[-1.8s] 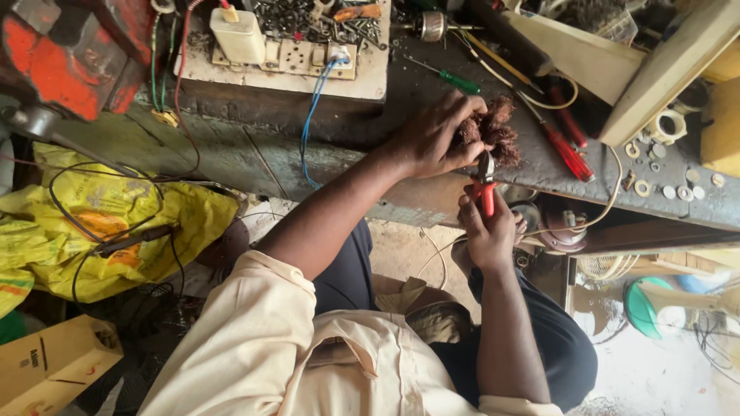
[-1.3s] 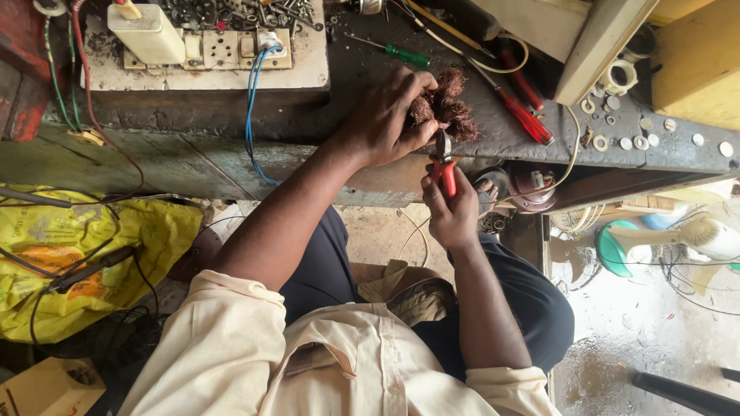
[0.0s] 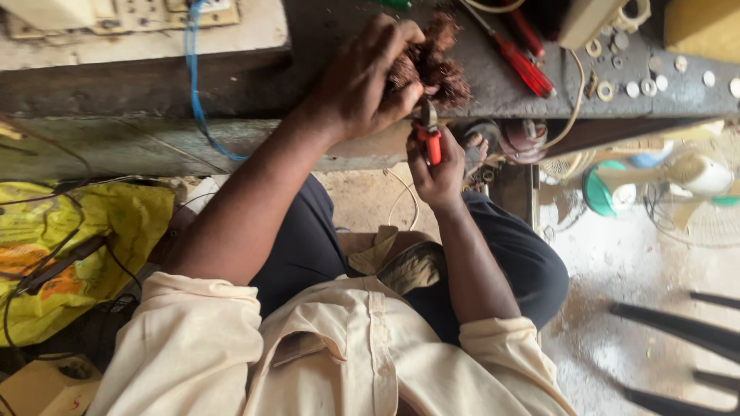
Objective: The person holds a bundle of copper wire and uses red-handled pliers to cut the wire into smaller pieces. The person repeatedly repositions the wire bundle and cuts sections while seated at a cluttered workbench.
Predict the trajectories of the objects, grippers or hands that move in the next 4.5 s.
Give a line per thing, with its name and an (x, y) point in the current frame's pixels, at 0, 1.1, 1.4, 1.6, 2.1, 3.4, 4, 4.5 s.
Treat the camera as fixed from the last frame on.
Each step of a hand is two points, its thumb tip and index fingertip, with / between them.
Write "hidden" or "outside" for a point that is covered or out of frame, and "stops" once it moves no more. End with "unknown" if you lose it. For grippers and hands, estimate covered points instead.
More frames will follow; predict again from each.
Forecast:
copper wire bundle: (431, 67) (429, 68) (432, 74) (434, 76) (439, 85) (445, 80) stops
red-handled pliers: (430, 135) (432, 133) (430, 137) (432, 140) (430, 145) (425, 149) (423, 149) (428, 142)
right hand: (412, 143)/(417, 129) (414, 141)/(408, 134) (405, 148)/(411, 139) (406, 150)/(413, 133) (408, 151)/(408, 140) (412, 160)/(413, 145) (406, 156)/(407, 141) (419, 152)/(408, 140)

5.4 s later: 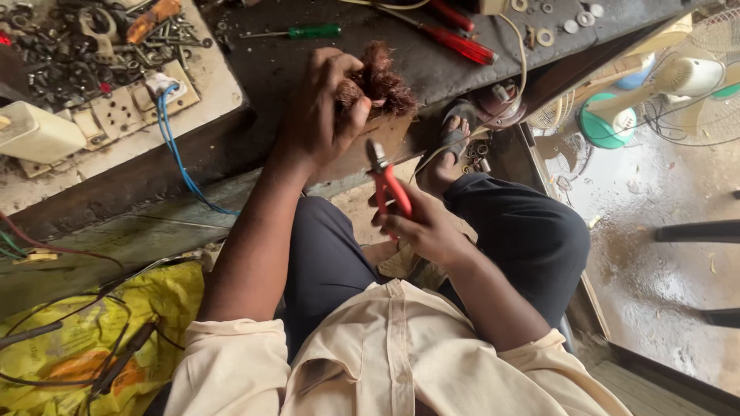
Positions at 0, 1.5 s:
red-handled pliers: (386, 181) (403, 146)
right hand: (384, 218)/(378, 179) (402, 170)/(393, 155)

